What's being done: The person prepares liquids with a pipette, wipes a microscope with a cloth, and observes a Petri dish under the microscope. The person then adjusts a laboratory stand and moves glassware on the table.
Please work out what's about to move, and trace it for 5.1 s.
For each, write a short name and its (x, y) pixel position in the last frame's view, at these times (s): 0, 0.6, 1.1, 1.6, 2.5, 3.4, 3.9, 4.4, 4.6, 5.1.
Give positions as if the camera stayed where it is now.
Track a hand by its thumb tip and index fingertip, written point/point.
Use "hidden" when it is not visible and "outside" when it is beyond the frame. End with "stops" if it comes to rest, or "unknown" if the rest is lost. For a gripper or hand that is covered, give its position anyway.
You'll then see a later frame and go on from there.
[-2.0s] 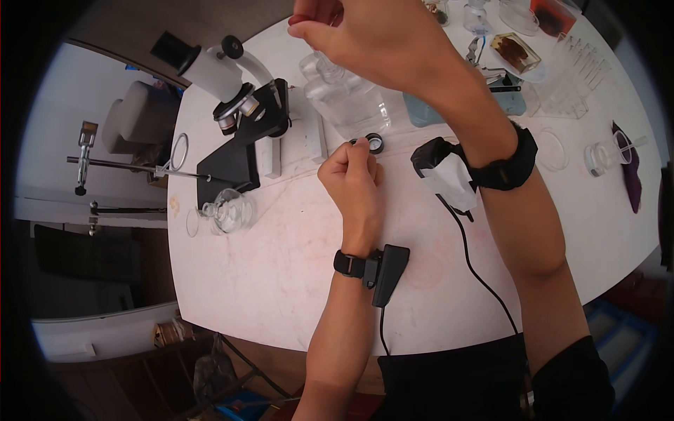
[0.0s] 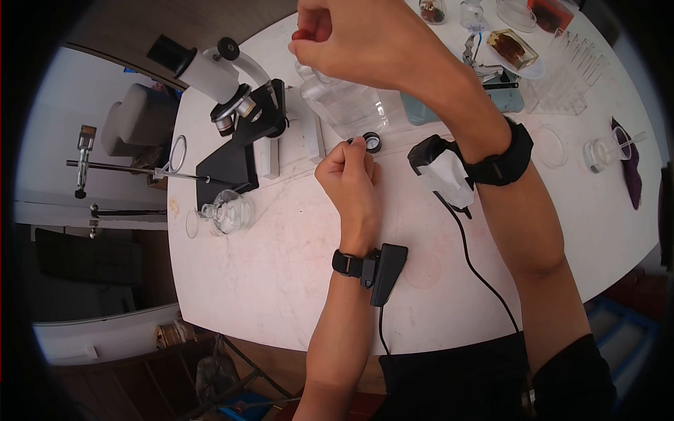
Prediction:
glass dropper pipette with red bulb: (303, 40) (305, 41) (306, 42) (307, 44) (305, 44) (314, 18) (323, 13) outside outside hidden
right hand: (316, 34)/(327, 35) (320, 34)/(324, 36) (322, 34)/(327, 37) (325, 35)/(334, 37) (322, 40)/(332, 42) outside outside outside unknown

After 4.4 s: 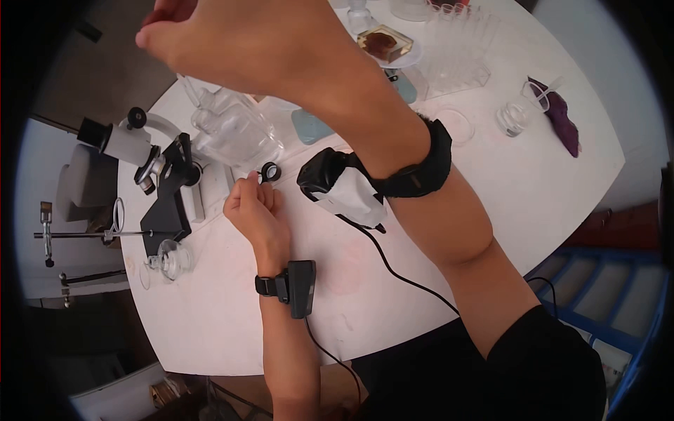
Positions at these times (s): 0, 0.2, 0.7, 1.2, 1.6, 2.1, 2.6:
glass dropper pipette with red bulb: (183, 80) outside (565, 46) hidden hidden hidden hidden
right hand: (163, 10)/(180, 10) outside (583, 14)/(577, 17) (579, 2)/(569, 2) unknown

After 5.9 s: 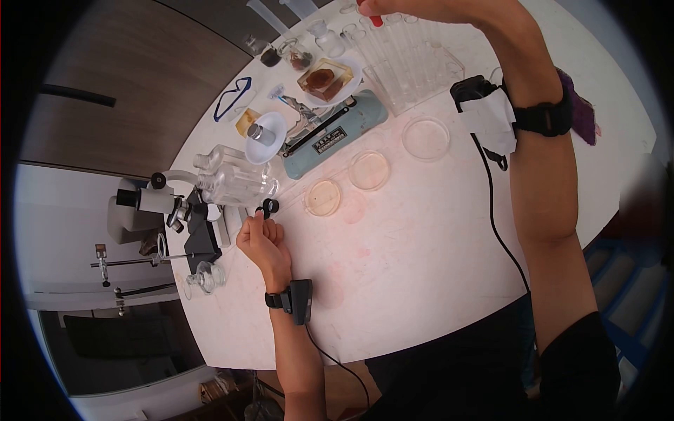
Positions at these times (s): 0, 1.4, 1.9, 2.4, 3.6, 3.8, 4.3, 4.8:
glass dropper pipette with red bulb: (378, 25) (378, 25) (378, 26) (378, 25) (374, 24) (374, 17) (376, 2) (363, 10)
right hand: (380, 7)/(389, 8) (376, 3)/(385, 6) (376, 4)/(386, 7) (377, 3)/(386, 6) (366, 8)/(371, 3) outside outside outside

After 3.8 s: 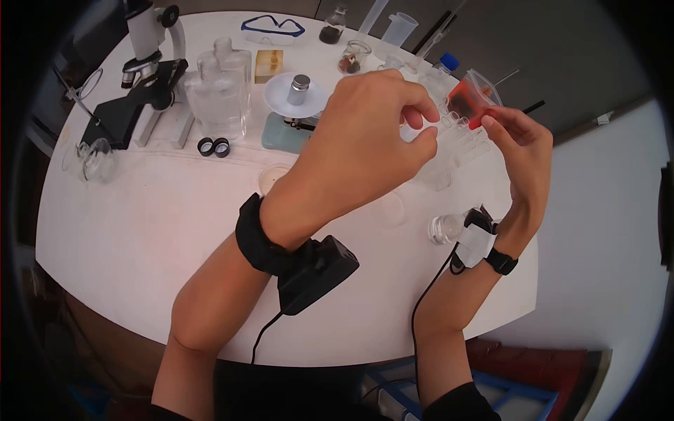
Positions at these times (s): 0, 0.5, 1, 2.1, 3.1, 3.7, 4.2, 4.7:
glass dropper pipette with red bulb: (471, 125) (483, 122) (471, 116) (520, 117) (472, 99) (471, 109) (472, 97) (468, 94)
left hand: (425, 131)/(428, 116) (415, 129)/(415, 112) (421, 119)/(419, 104) (410, 112)/(409, 97) (451, 110)/(436, 114) (451, 123)/(439, 118) (449, 110)/(431, 105) (443, 111)/(431, 100)
right hand: (486, 118)/(485, 111) (500, 114)/(502, 105) (485, 105)/(486, 100) (543, 111)/(543, 109) (506, 91)/(498, 60) (498, 99)/(497, 74) (492, 100)/(506, 65) (477, 97)/(492, 54)

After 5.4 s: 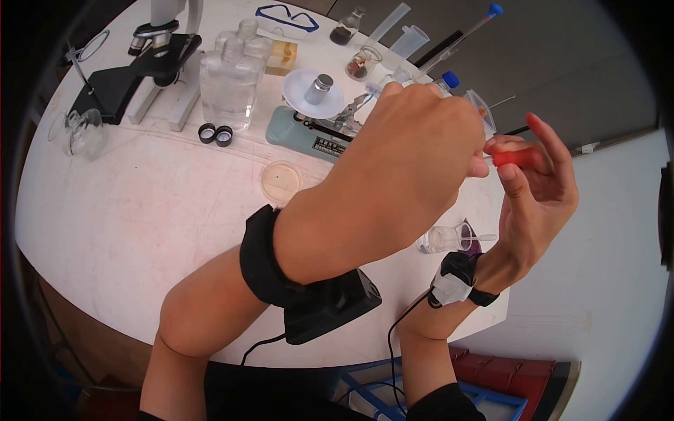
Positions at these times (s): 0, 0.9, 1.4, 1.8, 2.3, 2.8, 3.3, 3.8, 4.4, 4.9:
glass dropper pipette with red bulb: (494, 159) (488, 166) (498, 155) (497, 168) (492, 181) (487, 188) (485, 193) (488, 190) stops
left hand: (457, 168)/(463, 152) (453, 175)/(459, 165) (473, 170)/(472, 156) (469, 174)/(456, 170) (467, 180)/(463, 173) (462, 192)/(460, 183) (464, 197)/(462, 185) (465, 196)/(462, 182) (464, 194)/(464, 181) (467, 192)/(466, 177)
right hand: (496, 161)/(527, 115) (490, 167)/(523, 118) (499, 157)/(529, 112) (504, 170)/(536, 121) (505, 180)/(538, 131) (497, 189)/(532, 143) (495, 195)/(529, 147) (505, 194)/(536, 151) (503, 189)/(529, 155) (503, 189)/(527, 155)

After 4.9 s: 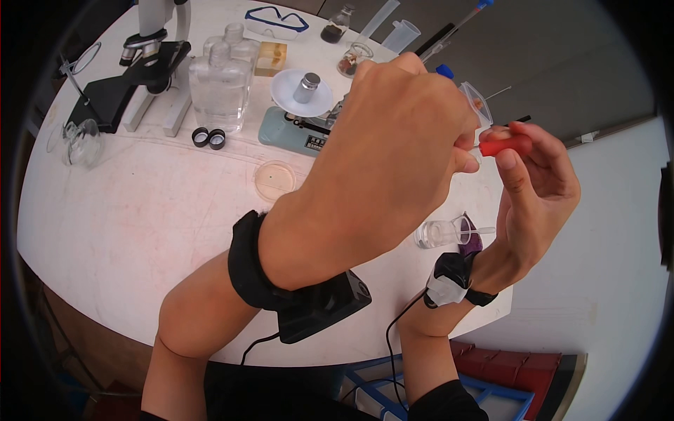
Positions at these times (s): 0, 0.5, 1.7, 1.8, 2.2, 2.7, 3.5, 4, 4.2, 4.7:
glass dropper pipette with red bulb: (481, 149) (489, 149) (485, 151) (485, 150) (489, 151) (490, 150) (484, 148) (488, 147) (493, 149) (495, 158)
left hand: (461, 157)/(458, 141) (470, 161)/(464, 141) (467, 162)/(465, 144) (467, 162)/(467, 143) (467, 160)/(466, 143) (463, 152)/(466, 146) (457, 152)/(457, 145) (460, 151)/(464, 145) (463, 152)/(466, 146) (457, 159)/(463, 158)
right hand: (497, 152)/(517, 117) (507, 154)/(524, 118) (499, 152)/(520, 120) (499, 152)/(520, 120) (510, 153)/(530, 111) (509, 151)/(531, 109) (522, 146)/(534, 114) (525, 148)/(538, 112) (506, 152)/(532, 104) (502, 158)/(537, 106)

